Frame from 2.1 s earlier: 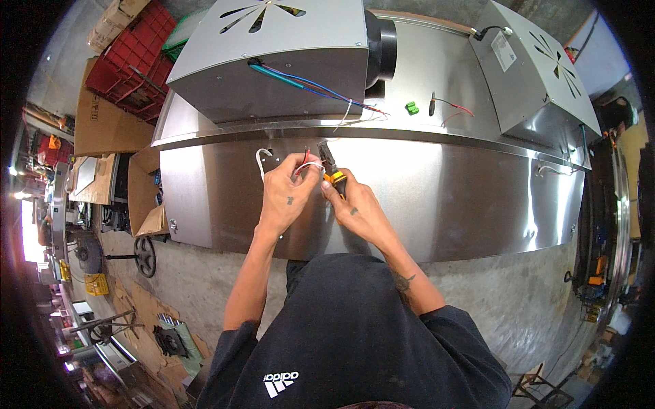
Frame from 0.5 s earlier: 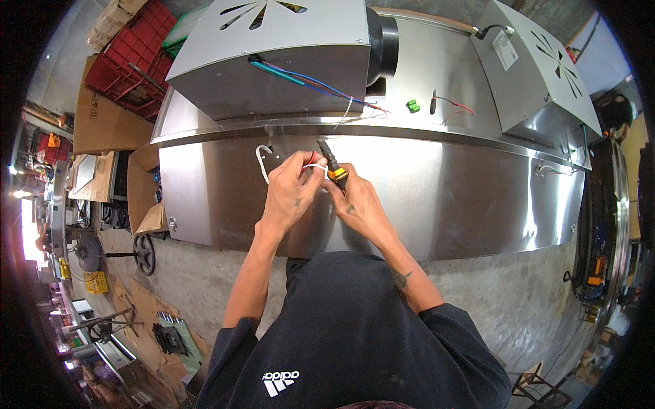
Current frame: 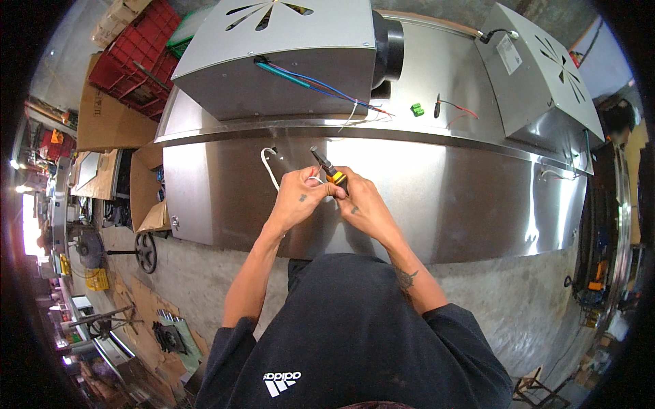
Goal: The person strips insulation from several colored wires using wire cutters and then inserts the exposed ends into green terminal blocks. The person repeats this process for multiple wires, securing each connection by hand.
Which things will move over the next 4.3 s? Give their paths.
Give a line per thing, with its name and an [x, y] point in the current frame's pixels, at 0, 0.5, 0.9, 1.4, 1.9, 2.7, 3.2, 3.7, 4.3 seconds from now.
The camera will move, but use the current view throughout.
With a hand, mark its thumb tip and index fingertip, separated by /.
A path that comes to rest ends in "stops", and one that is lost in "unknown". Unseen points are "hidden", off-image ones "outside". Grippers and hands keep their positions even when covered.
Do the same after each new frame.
yellow and black pliers: [335, 175] [344, 171] [355, 156] [359, 155] [343, 171] stops
white cable with colored wire ends: [311, 178] [306, 167] [316, 173] [311, 165] [311, 164] [314, 169] stops
left hand: [343, 187]/[317, 192] [334, 163]/[319, 182] [332, 170]/[312, 186] [327, 168]/[324, 171] [324, 166]/[321, 158] [326, 170]/[321, 162] [327, 170]/[323, 162] [330, 171]/[325, 161] [338, 178]/[324, 168]
right hand: [339, 193]/[336, 173] [333, 177]/[340, 175] [335, 165]/[340, 150] [338, 161]/[344, 148] [332, 179]/[340, 171] [332, 182]/[340, 168] [332, 185]/[339, 172] stops

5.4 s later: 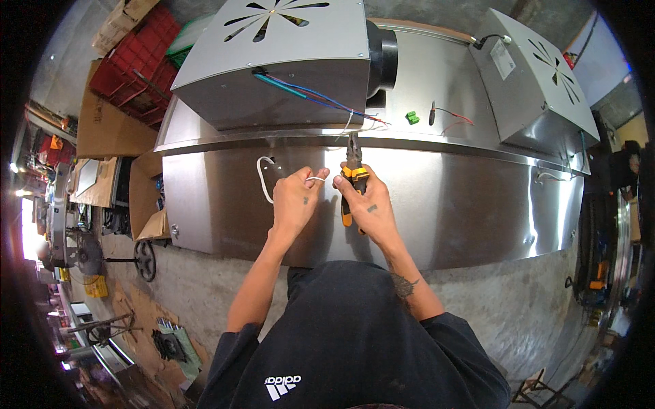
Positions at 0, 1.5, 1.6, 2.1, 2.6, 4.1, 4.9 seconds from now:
yellow and black pliers: [354, 174] [476, 93] [472, 89] [463, 93] [465, 100] stops
white cable with colored wire ends: [311, 179] [295, 201] [291, 202] [272, 176] [286, 164] [288, 185] [295, 186]
green terminal block: [412, 118] [412, 118] [412, 118] [412, 118] [414, 114] [335, 184] [326, 172]
left hand: [325, 170]/[304, 191] [306, 201]/[294, 191] [301, 200]/[292, 191] [277, 186]/[277, 182] [288, 174]/[291, 171] [308, 183]/[308, 176] [314, 185]/[313, 182]
right hand: [337, 178]/[343, 170] [465, 100]/[476, 94] [468, 99]/[477, 91] [455, 95]/[461, 85] [411, 115]/[416, 104] [319, 175]/[316, 177] [339, 165]/[331, 161]

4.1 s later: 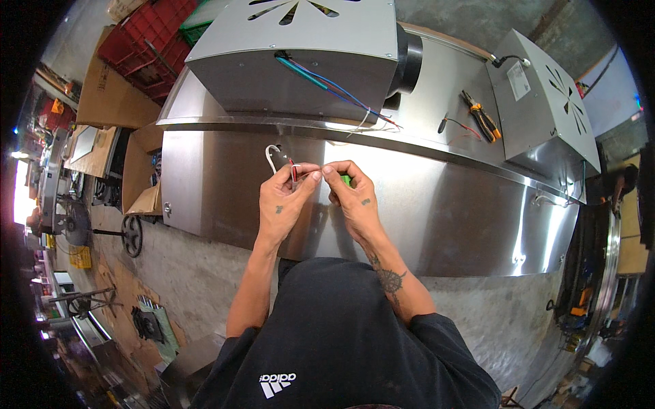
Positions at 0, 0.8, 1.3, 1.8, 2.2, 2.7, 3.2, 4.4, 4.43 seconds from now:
white cable with colored wire ends: [295, 175] [302, 177] [304, 178] [305, 179] [306, 181] [306, 182] [301, 184] stops
green terminal block: [346, 180] [339, 167] [335, 170] [334, 170] [332, 171] [330, 172] [324, 173] stops
right hand: [328, 169]/[323, 171] [349, 162]/[340, 157] [344, 161]/[335, 159] [344, 163]/[334, 161] [339, 165]/[334, 160] [336, 164]/[332, 160] [331, 165]/[330, 159] [441, 120]/[452, 113] [444, 119]/[454, 112]

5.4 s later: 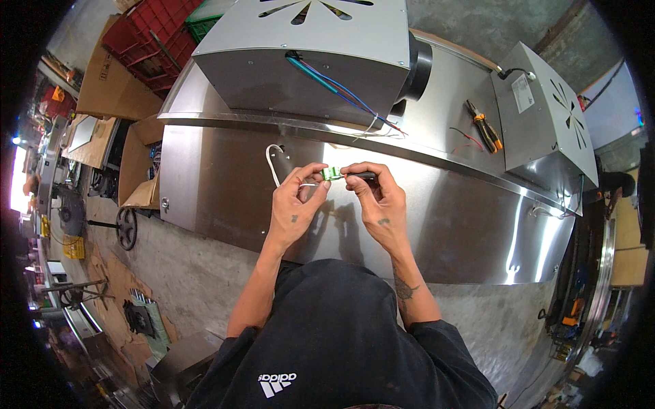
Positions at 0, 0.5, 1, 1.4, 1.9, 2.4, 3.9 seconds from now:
white cable with colored wire ends: [303, 185] [306, 186] [311, 190] [312, 193] stops
small black screwdriver: [360, 175] [360, 177] [344, 181] [345, 185] stops
left hand: [326, 185]/[324, 167] [328, 187]/[327, 166] [329, 193]/[329, 170] [329, 197]/[329, 177] stops
right hand: [350, 180]/[351, 170] [349, 181]/[351, 170] [350, 191]/[349, 175] [355, 197]/[354, 183] [355, 194]/[359, 183] [359, 191]/[357, 181] [350, 194]/[361, 187]

